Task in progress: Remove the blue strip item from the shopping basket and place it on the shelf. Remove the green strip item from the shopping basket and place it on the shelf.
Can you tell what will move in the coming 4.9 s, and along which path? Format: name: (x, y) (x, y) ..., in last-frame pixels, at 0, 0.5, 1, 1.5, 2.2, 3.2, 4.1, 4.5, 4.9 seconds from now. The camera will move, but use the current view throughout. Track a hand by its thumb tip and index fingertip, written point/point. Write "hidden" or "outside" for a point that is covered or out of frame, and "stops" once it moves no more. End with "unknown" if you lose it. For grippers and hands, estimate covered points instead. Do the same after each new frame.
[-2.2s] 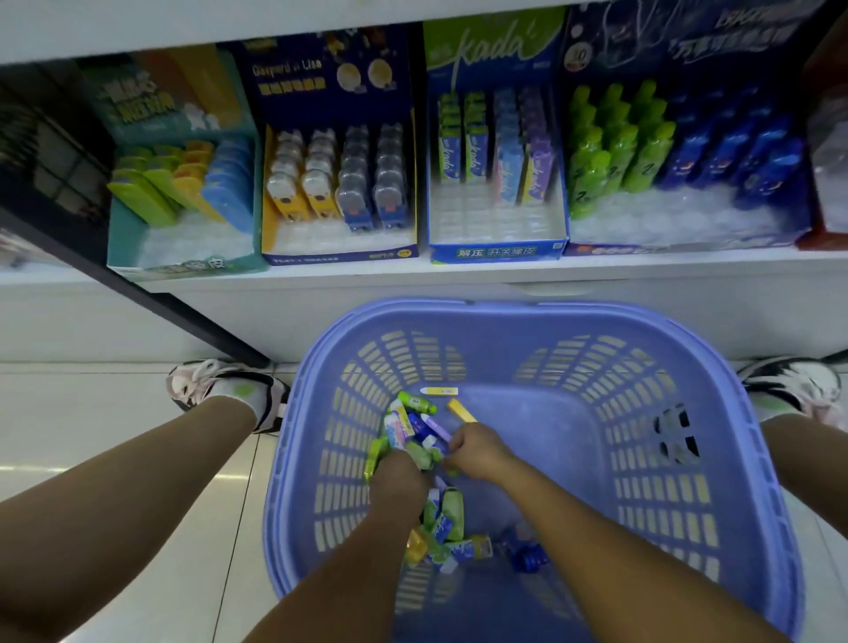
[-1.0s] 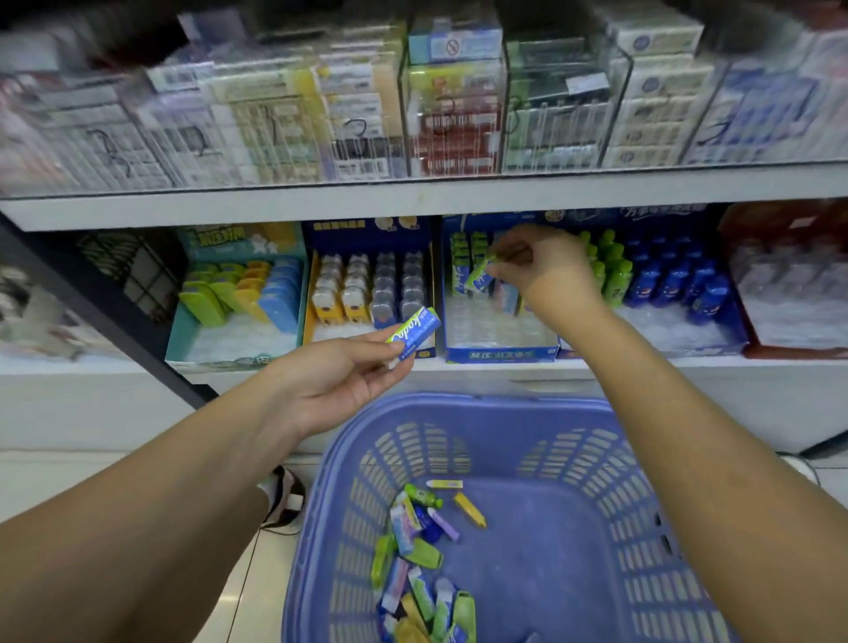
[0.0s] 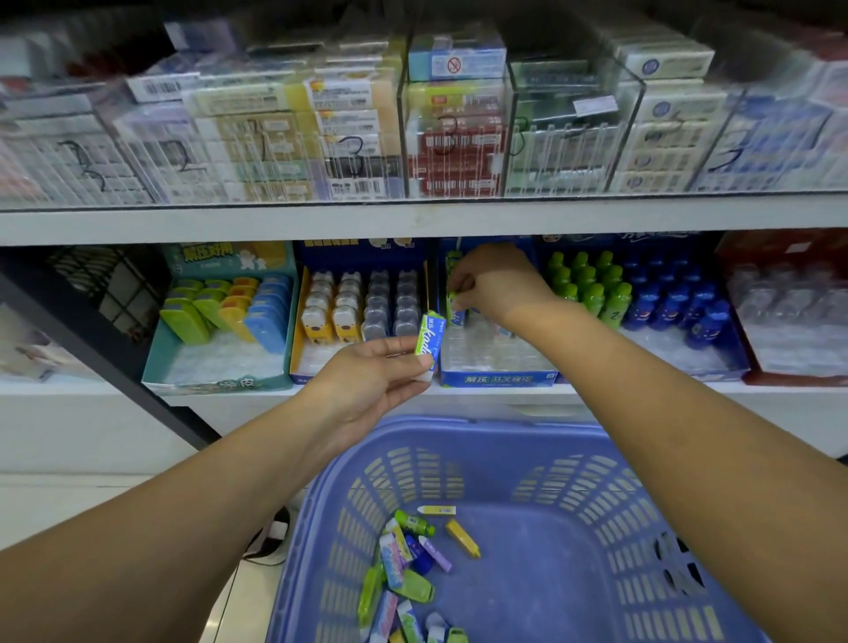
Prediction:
blue and green Kada eraser: (429, 342) (463, 299) (476, 299) (477, 307) (476, 303) (476, 303) (476, 303) hidden hidden
blue and green Kada eraser: hidden hidden hidden hidden hidden (510, 642) (526, 360) (471, 310) (458, 312)
blue and green Kada eraser: hidden hidden hidden hidden hidden hidden (436, 382) (433, 354) (439, 362)
left hand: (430, 360)/(429, 345) (458, 323)/(454, 304) (475, 392)/(486, 336) (471, 393)/(485, 339) (396, 615)/(412, 594) (406, 619)/(410, 609) (453, 377)/(463, 413) (440, 343)/(460, 363) (444, 379)/(446, 365)
right hand: (456, 299)/(450, 287) (473, 286)/(476, 272) (479, 286)/(488, 274) (475, 288)/(482, 291) (454, 621)/(437, 597) outside/(525, 642) (530, 367)/(518, 354) (475, 302)/(474, 287) (462, 297)/(460, 286)

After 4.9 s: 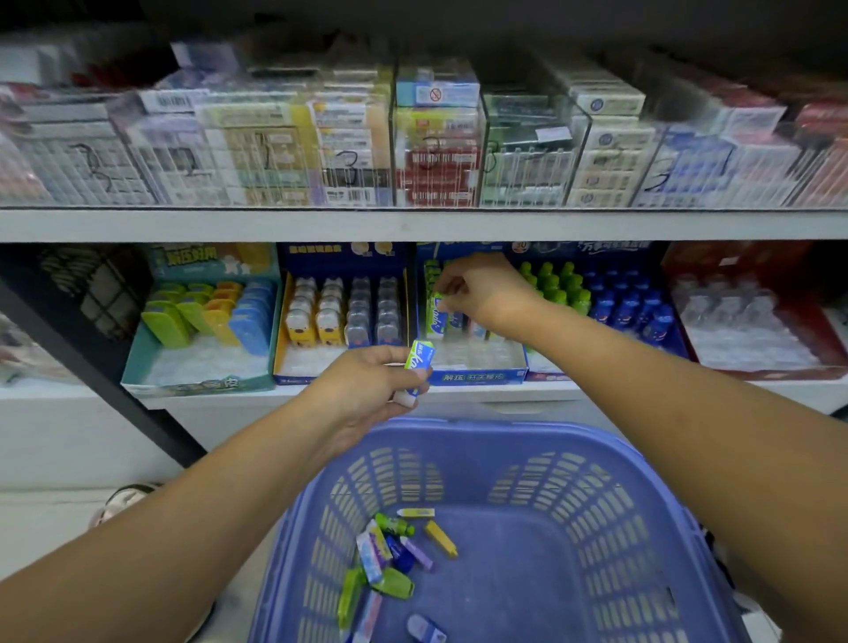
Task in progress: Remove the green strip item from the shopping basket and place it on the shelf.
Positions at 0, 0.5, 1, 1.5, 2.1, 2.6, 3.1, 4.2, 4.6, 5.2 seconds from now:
blue and green Kada eraser: (417, 365) (419, 367) (424, 335) (460, 309) (452, 317) (450, 313) (450, 313) hidden hidden hidden
blue and green Kada eraser: hidden hidden hidden hidden hidden hidden hidden (450, 318) (437, 331) (437, 331)
blue and green Kada eraser: hidden hidden hidden hidden hidden hidden hidden (398, 385) (399, 386) (452, 320)
left hand: (425, 375)/(426, 363) (424, 377)/(427, 361) (430, 343)/(427, 328) (470, 379)/(467, 329) (470, 403)/(470, 365) outside/(424, 631) outside (419, 388)/(422, 401) (395, 365)/(430, 399) (439, 337)/(434, 315)
right hand: (439, 301)/(438, 291) (440, 304)/(437, 293) (422, 293)/(426, 306) (465, 286)/(463, 279) (454, 309)/(454, 293) outside/(457, 638) outside (457, 309)/(459, 296) (436, 323)/(433, 310) (473, 311)/(473, 300)

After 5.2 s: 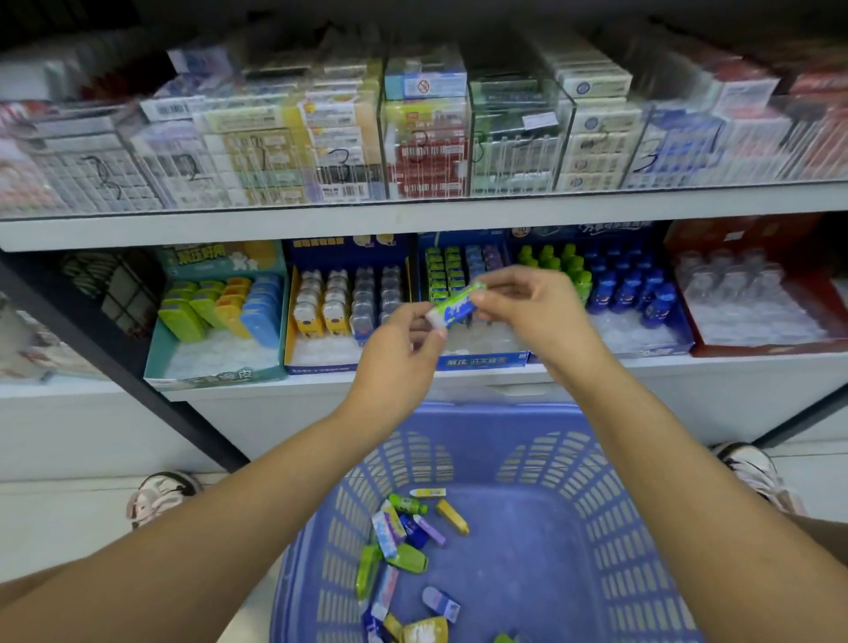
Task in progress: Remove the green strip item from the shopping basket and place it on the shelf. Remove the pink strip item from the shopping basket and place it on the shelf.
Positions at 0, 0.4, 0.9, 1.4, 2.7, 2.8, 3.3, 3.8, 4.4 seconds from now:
pink and light blue Kada eraser: (384, 533) (384, 533) (384, 533) (384, 533) (413, 539) (415, 539) (466, 438) (496, 357) (484, 309)
pink and light blue Kada eraser: (384, 591) (384, 591) (384, 591) (384, 591) (414, 572) (416, 571) (444, 481) (446, 410) (451, 349)
left hand: (440, 324)/(435, 303) (453, 392)/(459, 335) (454, 396)/(459, 336) (455, 397)/(458, 337) (406, 571)/(398, 578) (415, 559)/(400, 588) (443, 504)/(444, 504) (451, 414)/(465, 411) (458, 353)/(450, 344)
right hand: (472, 297)/(473, 287) (467, 296)/(462, 282) (457, 300)/(453, 288) (461, 305)/(456, 293) (411, 530)/(402, 524) (421, 529)/(422, 528) (469, 443)/(461, 440) (503, 362)/(507, 349) (488, 296)/(488, 284)

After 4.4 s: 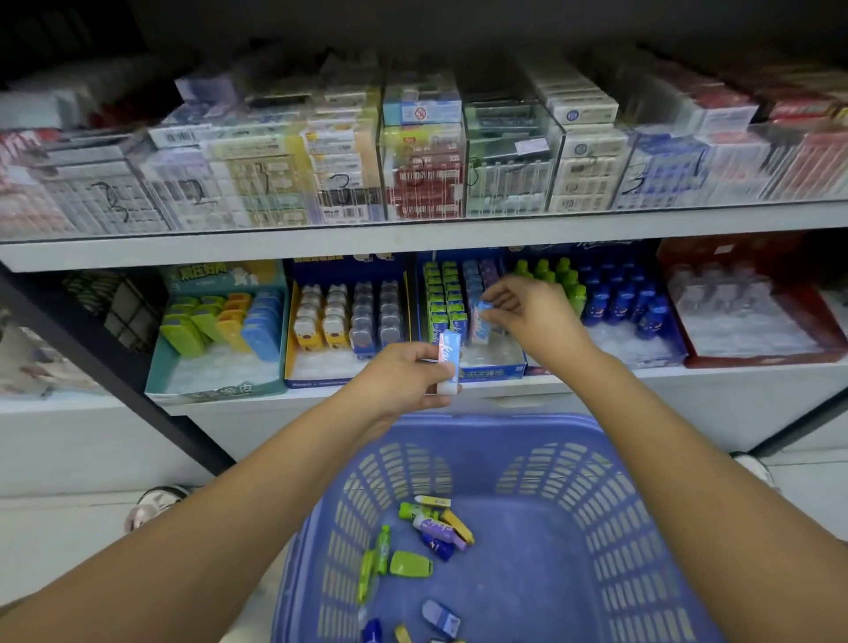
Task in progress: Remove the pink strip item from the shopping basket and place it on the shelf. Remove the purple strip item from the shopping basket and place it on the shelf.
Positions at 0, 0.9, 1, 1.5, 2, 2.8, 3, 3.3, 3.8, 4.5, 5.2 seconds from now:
pink and light blue Kada eraser: (449, 362) (459, 337) (476, 324) (480, 327) (482, 337) stops
purple and yellow Kada eraser: hidden hidden hidden hidden hidden hidden hidden (470, 523) (539, 419) (516, 316) hidden
purple and yellow Kada eraser: (433, 528) (433, 528) (433, 528) (433, 528) (433, 528) (439, 529) (433, 530) (437, 504) (498, 431) (463, 363) (488, 349)
left hand: (456, 366)/(448, 358) (461, 348)/(460, 336) (461, 348)/(462, 330) (460, 402)/(469, 347) (462, 406)/(466, 358) (429, 537)/(438, 511) (425, 531)/(427, 520) (449, 523)/(430, 522) (495, 416)/(495, 439) (460, 353)/(484, 381) (489, 357)/(492, 348)
right hand: (484, 310)/(484, 298) (454, 335)/(456, 319) (475, 317)/(484, 300) (481, 324)/(482, 314) (489, 343)/(480, 314) (464, 544)/(454, 541) (472, 538)/(467, 525) (484, 520)/(489, 522) (524, 428)/(516, 415) (526, 309)/(524, 299) (499, 321)/(498, 328)

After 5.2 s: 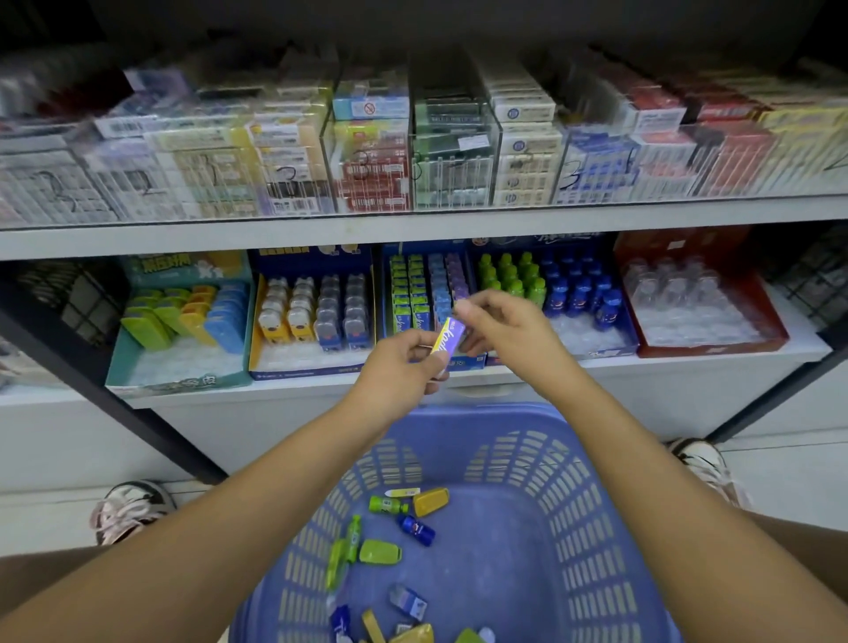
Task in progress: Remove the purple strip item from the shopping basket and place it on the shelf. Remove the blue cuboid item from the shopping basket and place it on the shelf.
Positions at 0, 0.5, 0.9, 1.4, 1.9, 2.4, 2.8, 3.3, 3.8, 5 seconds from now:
purple and yellow Kada eraser: (447, 339) (467, 322) (464, 330) stops
blue cuboid eraser with clear cap: hidden hidden hidden hidden hidden hidden hidden (459, 432) (395, 326) hidden
blue cuboid eraser with clear cap: (408, 602) (408, 602) (408, 602) (408, 602) (408, 602) (418, 594) (433, 547) (408, 407) (299, 360) (326, 331)
left hand: (446, 347)/(450, 339) (430, 386)/(437, 337) (429, 392)/(436, 342) (365, 545)/(371, 542) (389, 604)/(402, 578) (413, 608)/(406, 585) (427, 561)/(425, 563) (416, 399)/(409, 410) (314, 364)/(316, 375) (321, 362)/(314, 343)
right hand: (456, 312)/(455, 319) (470, 316)/(474, 304) (465, 329)/(465, 316) (437, 540)/(438, 529) (450, 582)/(450, 581) (495, 628)/(487, 625) (487, 619)/(486, 614) (468, 439)/(456, 423) (397, 327)/(406, 309) (310, 331)/(307, 313)

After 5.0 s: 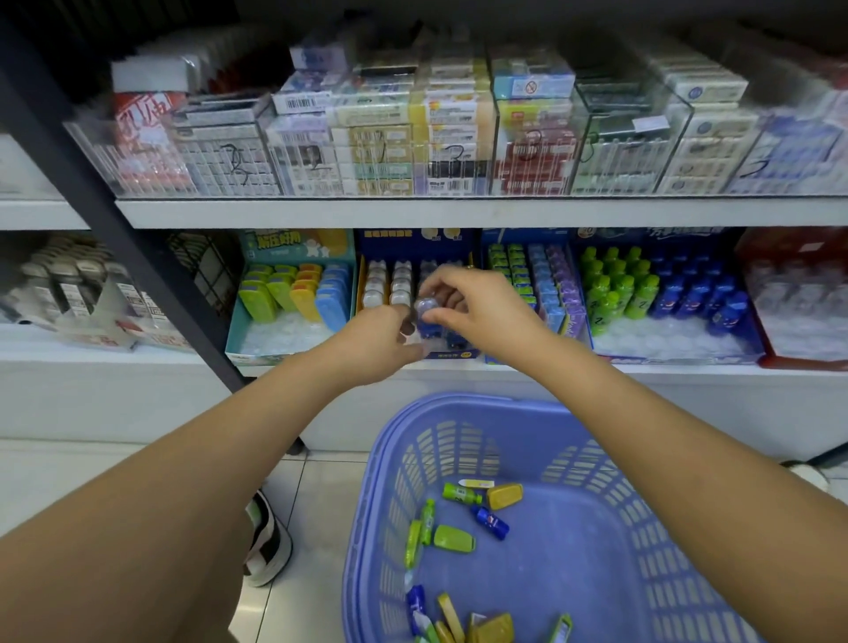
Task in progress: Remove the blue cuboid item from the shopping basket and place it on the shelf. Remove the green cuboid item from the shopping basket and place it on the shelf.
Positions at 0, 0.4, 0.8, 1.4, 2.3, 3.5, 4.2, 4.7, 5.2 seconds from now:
blue cuboid eraser with clear cap: (428, 316) (430, 327) (426, 333) (416, 330) (416, 330) hidden hidden hidden hidden
yellow rounded cuboid case: (492, 630) (492, 630) (492, 630) (492, 630) (520, 572) (304, 299) (308, 312) (292, 312) (292, 312)
green rounded cuboid case: (453, 538) (453, 538) (453, 538) (453, 538) (468, 525) (218, 349) (217, 345) (260, 352) (264, 282)
left hand: (430, 346)/(419, 327) (413, 380)/(414, 335) (412, 379)/(412, 337) (453, 498)/(455, 494) (462, 533)/(452, 515) (210, 329)/(249, 349) (210, 334)/(252, 347) (267, 374)/(264, 336) (278, 356)/(269, 319)
right hand: (424, 314)/(421, 296) (424, 318)/(429, 305) (440, 347)/(444, 335) (533, 558)/(518, 534) (514, 568)/(517, 568) (303, 299)/(299, 277) (316, 303)/(305, 286) (258, 327)/(254, 309) (262, 275)/(258, 252)

